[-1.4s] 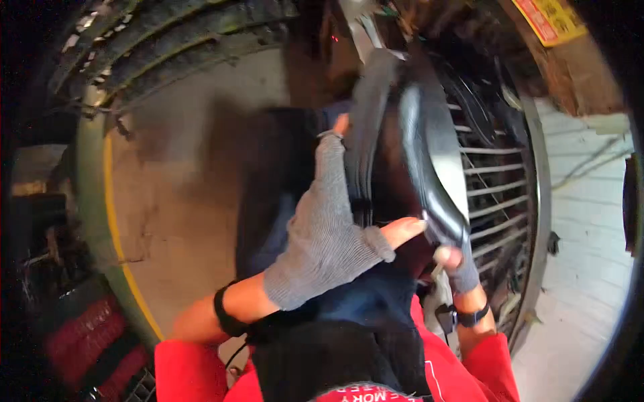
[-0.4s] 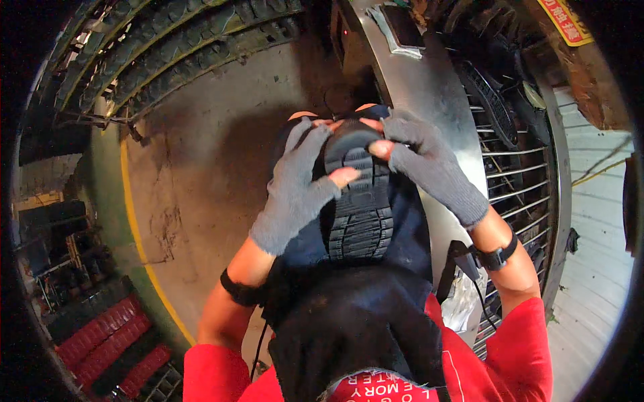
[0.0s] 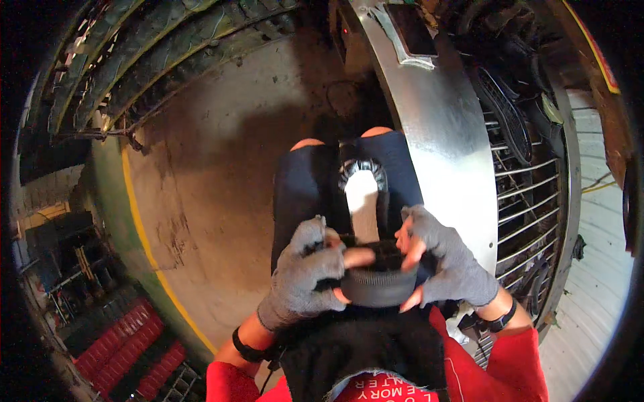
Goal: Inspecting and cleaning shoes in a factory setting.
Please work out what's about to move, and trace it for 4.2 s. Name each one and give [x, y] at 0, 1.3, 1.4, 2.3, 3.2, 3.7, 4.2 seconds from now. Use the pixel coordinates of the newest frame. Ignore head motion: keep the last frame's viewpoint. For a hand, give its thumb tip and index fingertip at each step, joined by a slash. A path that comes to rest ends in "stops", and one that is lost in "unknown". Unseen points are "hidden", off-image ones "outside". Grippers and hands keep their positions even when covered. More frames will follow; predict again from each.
black leather shoe with sole: [374, 256] [430, 301] [455, 341] [356, 349] [520, 271] [571, 290] [571, 290]
black rubber sole: [503, 113] [503, 113] [503, 113] [503, 113] [503, 113] [503, 113] [464, 216]
left hand: [359, 297]/[362, 256] [346, 266]/[360, 226] [352, 262]/[350, 218] [285, 265]/[347, 217] [393, 221]/[407, 192] [339, 215]/[347, 193] [434, 264]/[459, 207]
right hand: [402, 305]/[404, 266] [443, 327]/[420, 221] [564, 269]/[455, 214] [392, 298]/[400, 270] [534, 263]/[529, 251] [501, 193]/[511, 181] [553, 206]/[518, 193]

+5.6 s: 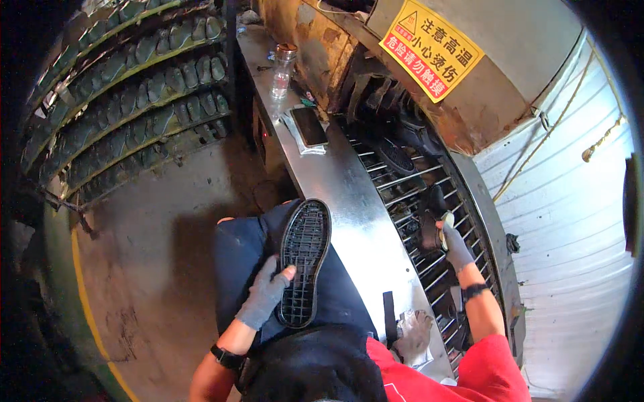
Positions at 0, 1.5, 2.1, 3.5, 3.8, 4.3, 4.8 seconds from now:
black rubber sole: [304, 261] [262, 199] [270, 212] [306, 247] [262, 185] [310, 256] [330, 202]
black leather shoe upper on last: [433, 219] [301, 275] [301, 282] [342, 300] [312, 243] [360, 275] [350, 248]
left hand: [289, 269]/[286, 260] [221, 189]/[265, 175] [232, 208]/[272, 192] [343, 293]/[326, 220] [312, 236]/[250, 182] [330, 298]/[286, 252] [329, 290]/[288, 225]
right hand: [444, 229]/[438, 229] [327, 248]/[297, 260] [334, 256]/[293, 273] [330, 272]/[316, 231] [350, 316]/[344, 222] [390, 268]/[367, 264] [377, 299]/[355, 249]

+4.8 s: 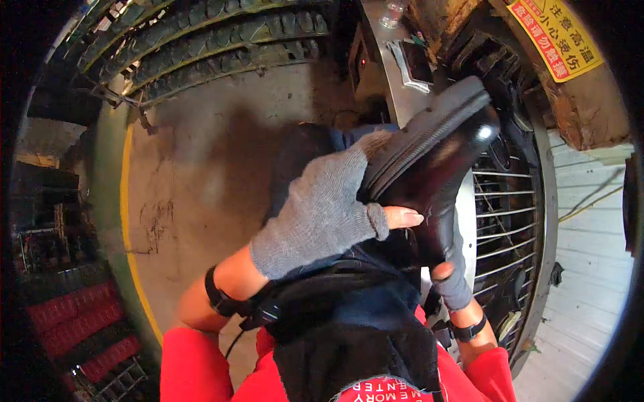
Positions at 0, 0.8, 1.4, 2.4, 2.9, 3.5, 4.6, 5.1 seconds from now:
black rubber sole: [423, 136] [354, 186] [357, 160] [338, 158] [369, 228] [486, 281] hidden hidden
black leather shoe upper on last: [438, 186] [351, 205] [359, 144] [440, 204] [412, 235] [502, 279] [516, 286] [516, 286]
black rubber sole: [482, 128] [482, 128] [482, 128] [482, 128] [482, 128] [482, 128] [458, 226] [352, 190]
black leather shoe upper on last: hidden hidden hidden [520, 135] [520, 135] [520, 135] [520, 135] [501, 139]
left hand: [402, 223]/[380, 135] [355, 191]/[344, 147] [351, 171]/[340, 139] [429, 319]/[499, 229] [411, 196]/[414, 144] [494, 384]/[521, 338] [404, 233]/[445, 186] [337, 203]/[336, 194]
right hand: [444, 256]/[433, 196] [379, 176]/[376, 146] [371, 171]/[377, 150] [472, 179]/[419, 180] [442, 228]/[416, 216] [513, 273]/[526, 261] [503, 175]/[474, 192] [490, 135]/[497, 117]

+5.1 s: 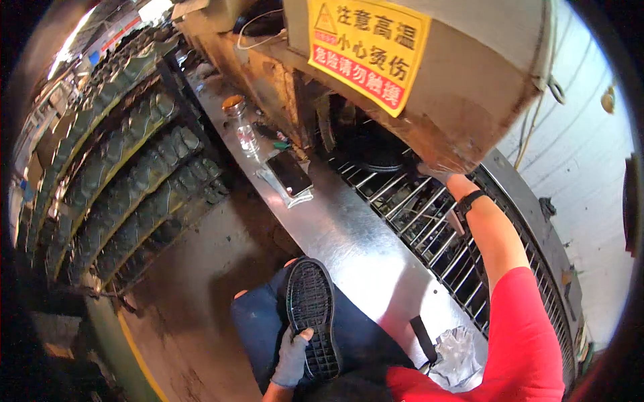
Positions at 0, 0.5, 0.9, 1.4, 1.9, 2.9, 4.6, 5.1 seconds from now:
black rubber sole: [312, 317] [318, 312] [323, 315] [313, 352] [292, 295] [260, 291] [318, 315] [279, 323]
black leather shoe upper on last: [428, 166] [459, 216] [468, 209] [345, 312] [328, 342] [313, 343] [332, 390] [316, 356]
left hand: [307, 332]/[306, 321] [312, 325]/[312, 314] [317, 324]/[317, 309] [286, 295]/[273, 263] [297, 282]/[290, 260] [220, 297]/[265, 265] [343, 369]/[313, 300] [307, 341]/[235, 305]
right hand: [415, 169]/[413, 146] [475, 241]/[463, 232] [475, 212]/[468, 211] [391, 347]/[371, 299] [355, 323]/[334, 326] [340, 316]/[314, 330] [326, 363]/[298, 325] [365, 366]/[350, 320]

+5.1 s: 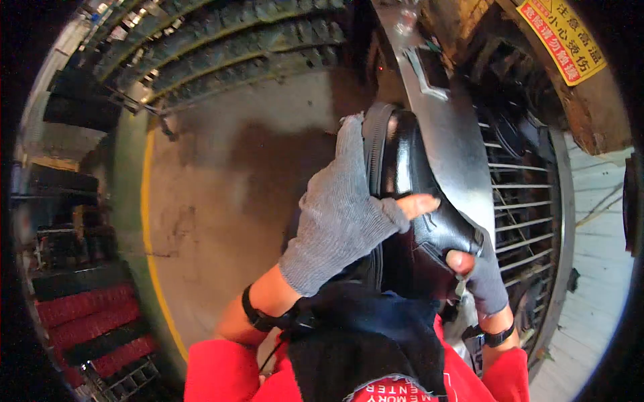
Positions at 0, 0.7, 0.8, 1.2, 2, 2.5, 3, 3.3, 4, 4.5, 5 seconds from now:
black rubber sole: [376, 171] [446, 189] [395, 234] [376, 201] [384, 216] [378, 205] [405, 322] [458, 192] hidden hidden hidden
black leather shoe upper on last: [423, 216] [454, 244] [448, 232] [424, 190] [386, 136] [379, 128] [490, 231] [522, 233] hidden hidden hidden
black rubber sole: [503, 131] [503, 131] [503, 131] [503, 131] [503, 131] [503, 131] [503, 131] [503, 131] [503, 131] [469, 222] [385, 196]
left hand: [419, 195]/[355, 119] [401, 245]/[413, 167] [367, 254]/[403, 210] [375, 160]/[367, 124] [378, 189]/[369, 151] [373, 177]/[366, 136] [445, 298]/[516, 253] [417, 238]/[446, 221] [379, 205]/[384, 194] [422, 235]/[432, 181] [389, 204]/[386, 193]
right hand: [449, 259]/[436, 212] [434, 247]/[442, 208] [428, 192]/[420, 156] [396, 149]/[394, 140] [395, 193]/[402, 169] [396, 158]/[388, 133] [489, 192]/[458, 192] [521, 243]/[506, 241] [492, 170]/[504, 160] [496, 203]/[484, 184] [499, 152]/[507, 128]

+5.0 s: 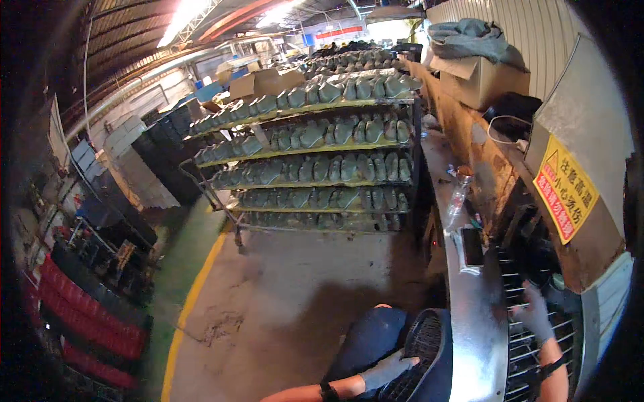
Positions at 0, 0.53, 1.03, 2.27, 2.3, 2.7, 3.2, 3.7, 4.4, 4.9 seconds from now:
black rubber sole: [418, 352] [418, 355] [416, 355] [411, 330] [413, 332] [407, 329] [423, 300] [424, 308] [399, 338] [452, 327]
black leather shoe upper on last: [562, 296] [549, 289] [546, 321] [434, 364] [438, 361] [462, 355] [422, 361] [421, 365] [383, 375] [438, 375]
left hand: [419, 358]/[420, 350] [421, 357]/[416, 353] [413, 356]/[414, 349] [415, 302]/[445, 302] [423, 308]/[438, 298] [419, 287]/[431, 282] [408, 287]/[437, 285] [413, 306]/[436, 297] [355, 352]/[382, 305] [434, 373]/[448, 328]
right hand: [519, 306]/[527, 284] [545, 317]/[552, 297] [547, 325]/[553, 321] [459, 362]/[431, 364] [462, 361]/[436, 363] [491, 348]/[464, 349] [454, 354]/[426, 353] [456, 356]/[425, 357] [411, 377]/[418, 358] [462, 346]/[477, 300]

